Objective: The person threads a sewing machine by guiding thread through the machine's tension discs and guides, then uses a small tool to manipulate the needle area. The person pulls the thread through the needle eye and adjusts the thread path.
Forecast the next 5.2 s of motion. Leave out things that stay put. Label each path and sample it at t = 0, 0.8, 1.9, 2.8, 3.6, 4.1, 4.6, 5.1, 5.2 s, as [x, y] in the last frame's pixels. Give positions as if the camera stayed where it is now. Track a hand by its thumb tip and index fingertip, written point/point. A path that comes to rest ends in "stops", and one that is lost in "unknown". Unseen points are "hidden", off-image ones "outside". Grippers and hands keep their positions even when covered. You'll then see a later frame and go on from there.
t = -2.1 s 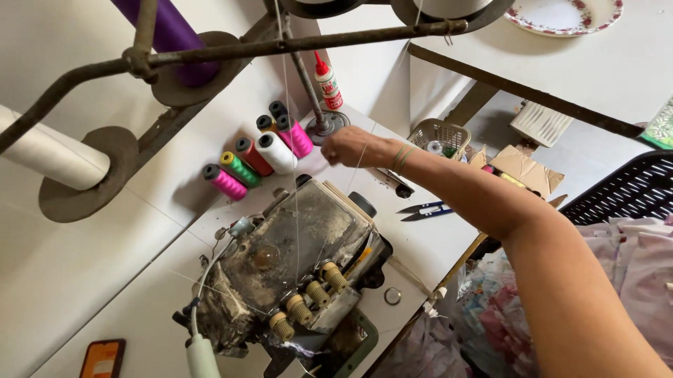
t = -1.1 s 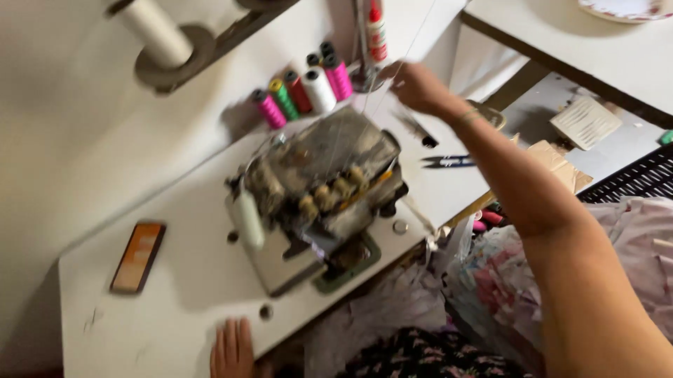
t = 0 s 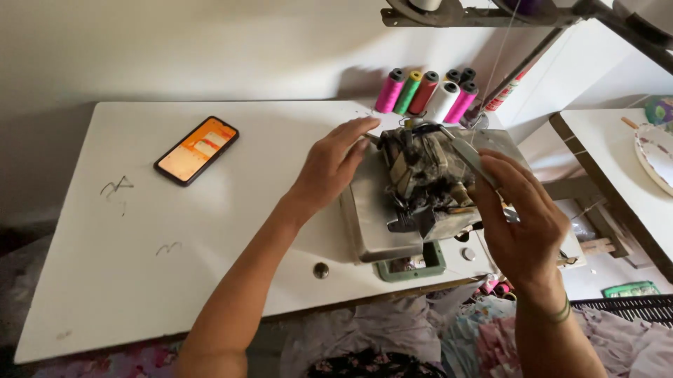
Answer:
grey gooseneck LED sewing lamp: [468, 156] [462, 163] [466, 186] [468, 188] [475, 193] [466, 184] [462, 177] [454, 173] [451, 174]
left hand: [365, 143]/[378, 121] [396, 105]/[418, 116] [408, 84]/[401, 108] [409, 87]/[410, 112] [402, 85]/[409, 111] [400, 84]/[406, 114] [402, 88]/[384, 116] [404, 91]/[379, 112] [403, 90]/[378, 110]
right hand: [475, 178]/[482, 163] [453, 174]/[467, 158] [447, 192]/[468, 167] [453, 184]/[474, 173] [427, 214]/[463, 147] [423, 169]/[436, 140] [418, 154]/[427, 134] [406, 146]/[407, 124] [405, 145]/[404, 124]

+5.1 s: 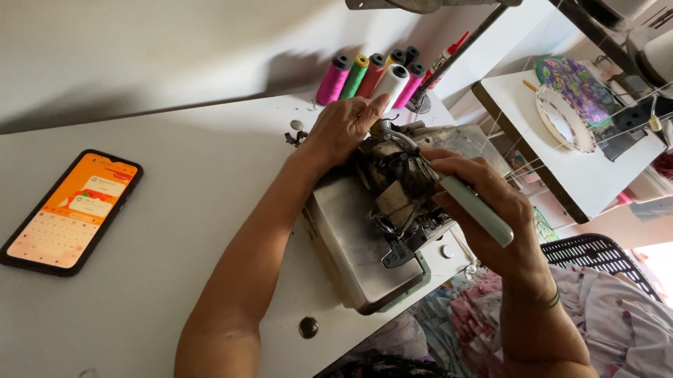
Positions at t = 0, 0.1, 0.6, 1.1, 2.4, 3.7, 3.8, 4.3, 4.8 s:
grey gooseneck LED sewing lamp: [463, 197] [460, 198] [456, 202] [465, 196] [454, 206] [480, 205] [484, 203] [478, 209] [495, 236]
left hand: [388, 100]/[353, 126] [387, 98]/[352, 124] [385, 97]/[379, 113] [406, 145]/[419, 147] [407, 155]/[421, 152] [392, 128]/[401, 113] [396, 123]/[403, 111] [401, 121]/[410, 104] [370, 137]/[373, 126]
right hand: [438, 195]/[435, 165] [436, 195]/[431, 166] [435, 200]/[427, 169] [442, 197]/[435, 164] [446, 206]/[460, 208] [487, 220]/[508, 210] [488, 218]/[511, 211] [474, 227]/[503, 212] [461, 245]/[493, 223]

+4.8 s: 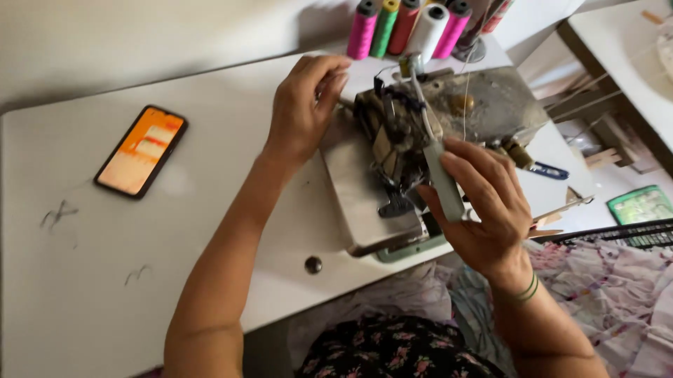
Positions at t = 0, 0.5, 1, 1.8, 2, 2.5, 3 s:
grey gooseneck LED sewing lamp: [440, 170] [473, 211] [454, 206] [484, 65] [479, 55] [474, 80] [520, 106]
left hand: [343, 75]/[350, 63] [397, 210]/[394, 199] [369, 191]/[370, 159] [394, 58]/[410, 29] [401, 62]/[424, 23] [399, 56]/[420, 35] [398, 40]/[425, 20]
right hand: [419, 183]/[446, 159] [472, 299]/[524, 209] [500, 199]/[442, 177] [490, 83]/[515, 67] [482, 58]/[506, 47] [457, 114]/[501, 70] [518, 190]/[589, 142]

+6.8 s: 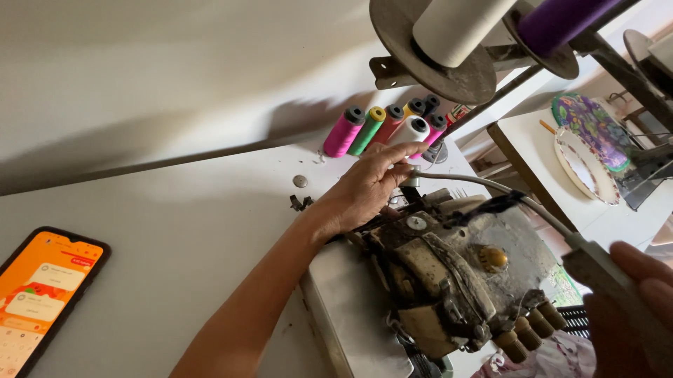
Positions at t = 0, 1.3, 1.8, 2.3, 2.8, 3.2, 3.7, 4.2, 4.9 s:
grey gooseneck LED sewing lamp: [591, 265] [555, 248] [561, 231] [562, 207] [557, 200] [560, 206] [538, 249] [539, 257] [541, 250]
left hand: [406, 176]/[431, 149] [400, 200]/[411, 197] [404, 202]/[408, 195] [399, 204]/[405, 197] [396, 212]/[414, 192] [399, 215]/[421, 201] [400, 213]/[416, 199] [388, 205]/[407, 190] [381, 202]/[393, 203]
right hand: [590, 321]/[649, 286] [567, 280]/[584, 247] [562, 268]/[620, 239] [570, 242]/[643, 206] [581, 239]/[660, 199] [590, 250]/[645, 213] [576, 301]/[614, 284] [560, 307]/[590, 288] [556, 298]/[609, 279]

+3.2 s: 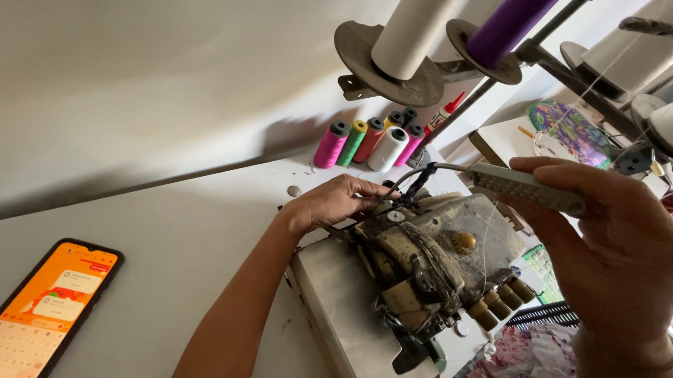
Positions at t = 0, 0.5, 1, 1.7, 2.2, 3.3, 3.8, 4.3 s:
grey gooseneck LED sewing lamp: [503, 182] [492, 222] [499, 231] [500, 223] [501, 222] [493, 237] [509, 247] [465, 272]
left hand: [381, 208]/[400, 194] [382, 206]/[396, 194] [373, 202]/[389, 188] [366, 198]/[377, 200] [370, 198]/[383, 192] [380, 177]/[398, 162] [450, 232]/[457, 194] [424, 226]/[437, 218]
right hand: [514, 206]/[545, 172] [517, 254]/[534, 231] [513, 266]/[528, 244] [508, 258]/[540, 233] [504, 261]/[538, 232] [504, 285]/[546, 259] [537, 289]/[574, 276] [581, 358]/[590, 371]

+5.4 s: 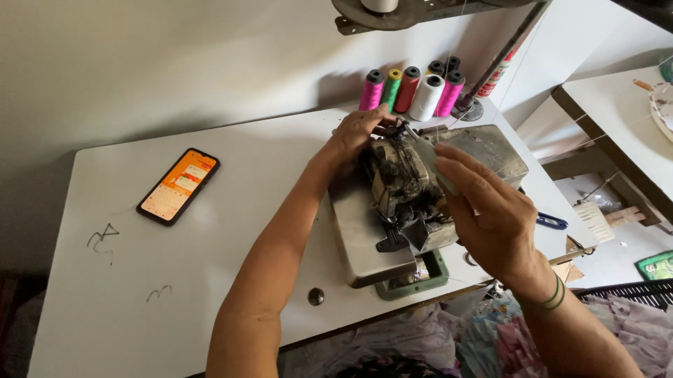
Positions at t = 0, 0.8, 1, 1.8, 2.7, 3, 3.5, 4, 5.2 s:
grey gooseneck LED sewing lamp: [427, 155] [431, 138] [435, 146] [428, 141] stops
left hand: [386, 104]/[400, 120] [382, 112]/[397, 109] [387, 105]/[398, 92] [392, 118]/[407, 109] [377, 228]/[371, 217] [380, 230]/[374, 224] [391, 232]/[393, 232] [392, 228]/[392, 227] [402, 229]/[405, 225]
right hand: [442, 180]/[437, 162] [438, 181]/[455, 144] [443, 176]/[452, 143] [444, 169]/[443, 155] [438, 275]/[437, 270] [448, 275]/[449, 275] [462, 269]/[464, 271] [529, 166]/[534, 197] [594, 284]/[596, 278]

